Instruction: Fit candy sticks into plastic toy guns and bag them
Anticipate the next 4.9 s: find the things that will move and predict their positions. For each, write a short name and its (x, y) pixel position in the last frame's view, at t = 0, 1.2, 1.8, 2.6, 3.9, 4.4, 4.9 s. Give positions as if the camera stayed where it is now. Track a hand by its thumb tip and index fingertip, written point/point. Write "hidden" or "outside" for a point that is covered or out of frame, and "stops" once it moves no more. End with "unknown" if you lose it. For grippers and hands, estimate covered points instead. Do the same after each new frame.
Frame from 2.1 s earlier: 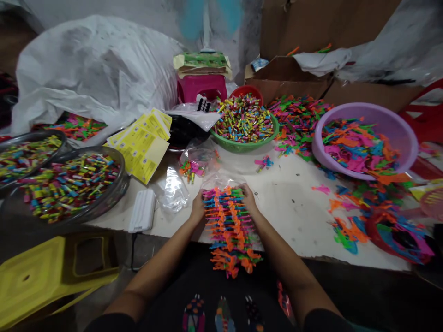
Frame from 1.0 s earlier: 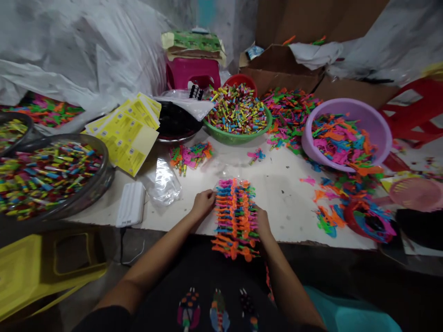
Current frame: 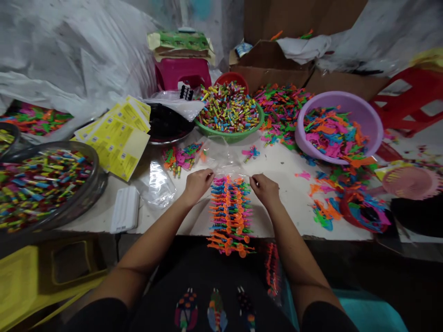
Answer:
stack of colorful toy guns: (230, 214) (230, 214) (234, 217) (229, 217) (229, 217) (227, 223) (252, 162)
clear plastic bag: (227, 163) (232, 185) (233, 182) (231, 191) (227, 204) (227, 212) (257, 163)
left hand: (213, 175)/(212, 175) (214, 201)/(206, 206) (214, 191)/(215, 197) (207, 203)/(206, 208) (202, 223)/(198, 231) (192, 260)/(187, 265) (215, 131)/(210, 150)
right hand: (251, 179)/(251, 181) (254, 212)/(256, 219) (253, 210)/(251, 202) (257, 213)/(254, 216) (253, 247)/(254, 252) (256, 284)/(260, 292) (324, 121)/(335, 147)

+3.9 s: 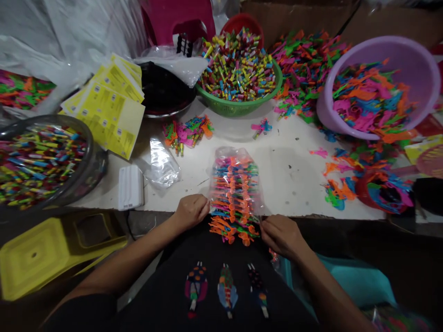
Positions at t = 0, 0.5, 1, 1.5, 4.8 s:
stack of colorful toy guns: (234, 198) (234, 203) (271, 136) (243, 180) hidden
clear plastic bag: (235, 184) (234, 193) (288, 144) (247, 191) hidden
left hand: (208, 203)/(204, 211) (199, 237)/(194, 240) (224, 89)/(217, 119) (214, 191)/(212, 198) (254, 211)/(247, 210)
right hand: (261, 228)/(262, 231) (263, 260)/(266, 266) (415, 56)/(415, 107) (292, 204)/(300, 218) unknown

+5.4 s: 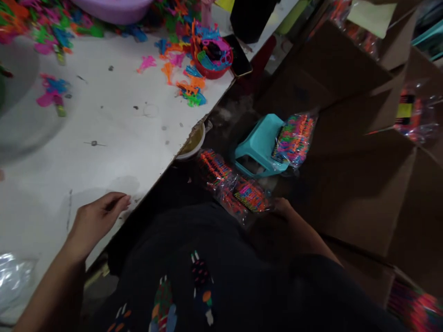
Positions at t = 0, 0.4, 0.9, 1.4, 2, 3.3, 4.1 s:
pink and blue toy guns with candy: (54, 93) (54, 93) (39, 94) (75, 134) stops
teal-green toy gun with candy: hidden hidden hidden (16, 27) (57, 46) (40, 39) (30, 29)
left hand: (128, 200)/(126, 199) (110, 191)/(108, 185) (69, 157)/(45, 149) (69, 152)/(39, 145) (65, 150)/(38, 146) (64, 153)/(42, 147) (61, 154)/(38, 147)

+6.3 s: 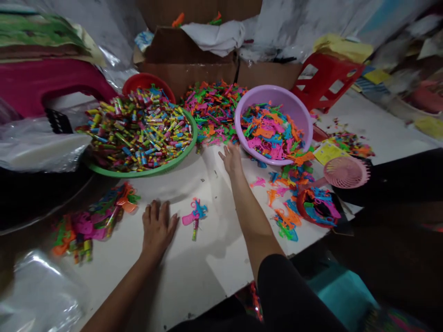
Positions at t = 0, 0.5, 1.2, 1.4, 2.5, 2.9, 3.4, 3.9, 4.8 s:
purple basin of toy guns: (273, 125) (276, 122) (229, 144) (198, 183) (105, 196) (143, 202) (130, 199) (124, 200) (124, 200)
left hand: (176, 216)/(169, 201) (200, 220)/(195, 204) (185, 227)/(180, 204) (147, 245)/(166, 214) (69, 288)/(49, 279) (100, 270)/(86, 267) unknown
right hand: (231, 142)/(231, 138) (283, 154)/(281, 151) (268, 176)/(272, 175) (254, 204)/(256, 201) (199, 241)/(201, 249) (160, 225)/(151, 207) (170, 215)/(163, 200) (167, 215)/(158, 203) (199, 219)/(191, 214)

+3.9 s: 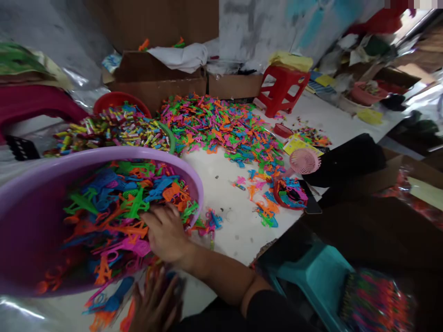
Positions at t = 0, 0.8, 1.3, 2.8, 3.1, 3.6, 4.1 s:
small white panda toy: hidden (175, 224) (195, 241) (236, 225) stops
orange and blue toy guns with candy: hidden hidden hidden hidden hidden (264, 156) (220, 187)
left hand: (175, 300)/(176, 279) (176, 289)/(181, 282) (182, 287)/(184, 281) (200, 283)/(208, 272) (195, 282)/(207, 272) stops
right hand: (149, 227)/(138, 216) (178, 224)/(171, 220) (194, 230)/(187, 227) (241, 166)/(243, 163) (249, 157)/(250, 157) (257, 153)/(258, 155) (233, 195)/(235, 197)

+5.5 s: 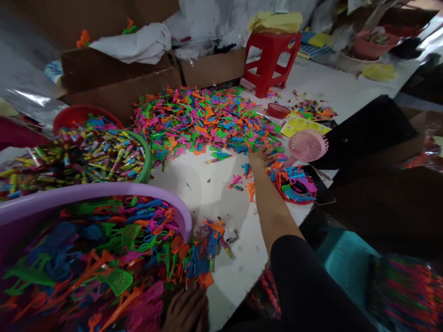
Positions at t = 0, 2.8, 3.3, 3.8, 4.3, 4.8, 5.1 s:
right hand: (249, 147)/(261, 144) (256, 139)/(261, 135) (221, 168)/(226, 154) (228, 150)/(225, 140) (217, 154)/(215, 152) (232, 205)/(227, 203) (231, 243)/(232, 227)

